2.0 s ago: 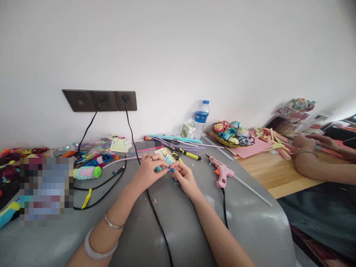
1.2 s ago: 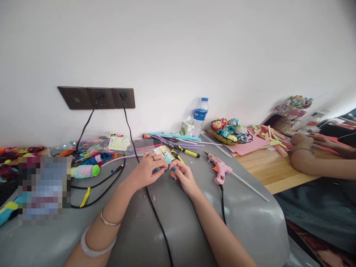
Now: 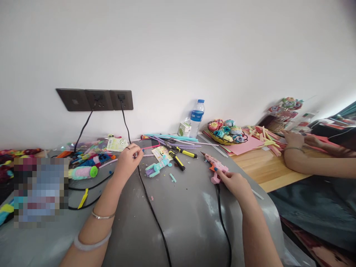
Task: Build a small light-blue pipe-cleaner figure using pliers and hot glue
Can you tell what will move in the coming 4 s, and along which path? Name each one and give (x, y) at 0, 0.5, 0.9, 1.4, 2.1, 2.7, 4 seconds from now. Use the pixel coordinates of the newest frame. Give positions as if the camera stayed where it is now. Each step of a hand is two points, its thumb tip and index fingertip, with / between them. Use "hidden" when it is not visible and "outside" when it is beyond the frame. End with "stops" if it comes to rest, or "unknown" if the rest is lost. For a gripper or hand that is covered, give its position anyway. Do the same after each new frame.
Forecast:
light-blue pipe-cleaner figure: (159, 166) (160, 166) (160, 165) (156, 156) (160, 169) (158, 167) (159, 166)
pink hot glue gun: (217, 168) (224, 167) (232, 165) (233, 165) (201, 173) (193, 181) (198, 169)
left hand: (141, 150)/(138, 158) (154, 164)/(150, 161) (156, 176)/(152, 166) (151, 163)/(149, 158) (151, 171)/(155, 164) (149, 170)/(153, 163) (148, 168)/(154, 161)
right hand: (214, 170)/(222, 184) (221, 170)/(223, 183) (230, 168)/(228, 172) (237, 166)/(220, 167) (204, 179)/(194, 186) (197, 178)/(195, 172) (199, 175)/(193, 183)

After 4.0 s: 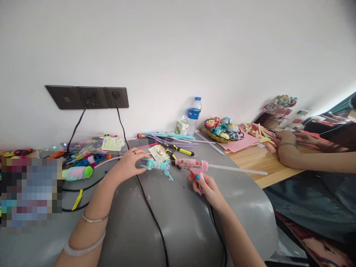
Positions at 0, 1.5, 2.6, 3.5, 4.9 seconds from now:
light-blue pipe-cleaner figure: (156, 165) (156, 162) (155, 160) (150, 151) (143, 143)
pink hot glue gun: (195, 168) (196, 169) (194, 172) (217, 162) (212, 163)
left hand: (145, 167)/(151, 160) (146, 167)/(150, 158) (145, 164)/(148, 156) (141, 157)/(143, 150) (135, 150)/(136, 142)
right hand: (196, 173)/(190, 181) (198, 177)/(189, 182) (194, 180)/(194, 191) (219, 170)/(208, 178) (174, 178)/(169, 179)

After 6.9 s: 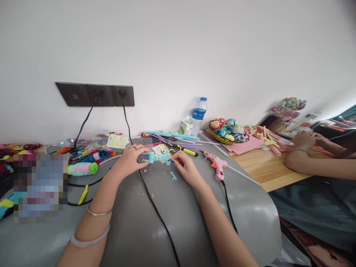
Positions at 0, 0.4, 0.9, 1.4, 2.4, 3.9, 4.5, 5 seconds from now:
left hand: (146, 161)/(150, 153) (147, 162)/(150, 153) (148, 162)/(151, 153) (147, 162)/(150, 154) (145, 163)/(149, 155) (162, 163)/(165, 162) (163, 159)/(165, 161) (163, 160)/(164, 161)
right hand: (174, 161)/(172, 163) (173, 162)/(171, 164) (172, 162)/(171, 165) (180, 154)/(181, 157) (170, 163)/(170, 165) (170, 165)/(168, 164) (169, 160)/(166, 162) (168, 160)/(165, 161)

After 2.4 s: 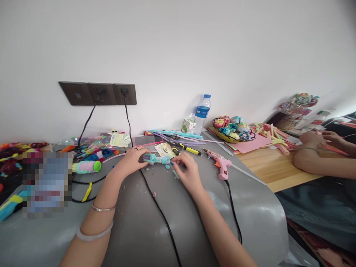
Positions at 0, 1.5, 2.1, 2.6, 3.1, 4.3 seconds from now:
left hand: (148, 161)/(151, 153) (164, 161)/(167, 160) stops

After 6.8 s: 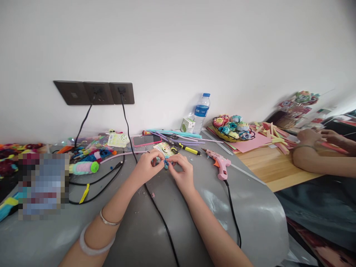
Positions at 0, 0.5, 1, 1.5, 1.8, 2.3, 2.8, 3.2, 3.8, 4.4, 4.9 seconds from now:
left hand: (162, 162)/(163, 163) (162, 162)/(164, 164) (153, 155)/(155, 153) (149, 155)/(150, 151) (157, 156)/(160, 153) (165, 161)/(170, 162) (166, 162)/(168, 164) (169, 161)/(168, 166) (168, 161)/(170, 164) (167, 163)/(168, 165) (165, 158)/(166, 161)
right hand: (168, 162)/(166, 164) (168, 162)/(166, 163) (181, 154)/(180, 155) (183, 153)/(183, 154) (181, 156)/(181, 154) (173, 163)/(173, 160) (172, 163)/(171, 165) (172, 163)/(171, 165) (173, 161)/(174, 164) (172, 163)/(172, 165) (175, 161)/(176, 163)

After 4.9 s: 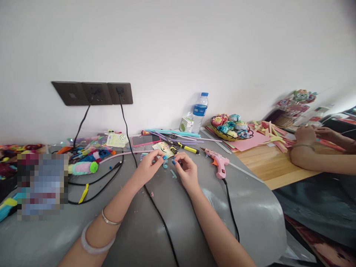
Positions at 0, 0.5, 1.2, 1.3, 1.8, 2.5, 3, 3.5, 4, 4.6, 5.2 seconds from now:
light-blue pipe-cleaner figure: (159, 159) (148, 157) (148, 157) (148, 157) (148, 157) (148, 157) (153, 160) stops
left hand: (164, 157)/(164, 160) (154, 169)/(156, 171) (177, 167)/(177, 161) (170, 161)/(170, 162) (121, 134)/(119, 134) (140, 151)/(141, 149) (147, 161)/(150, 152) stops
right hand: (174, 160)/(174, 162) (185, 155)/(186, 155) (167, 159)/(169, 161) (171, 155)/(172, 156) (213, 146)/(217, 146) (170, 152)/(171, 153) (169, 154)/(166, 156) (169, 154)/(168, 154) (168, 156)/(168, 156) (168, 155)/(168, 155) (169, 156)/(173, 153)

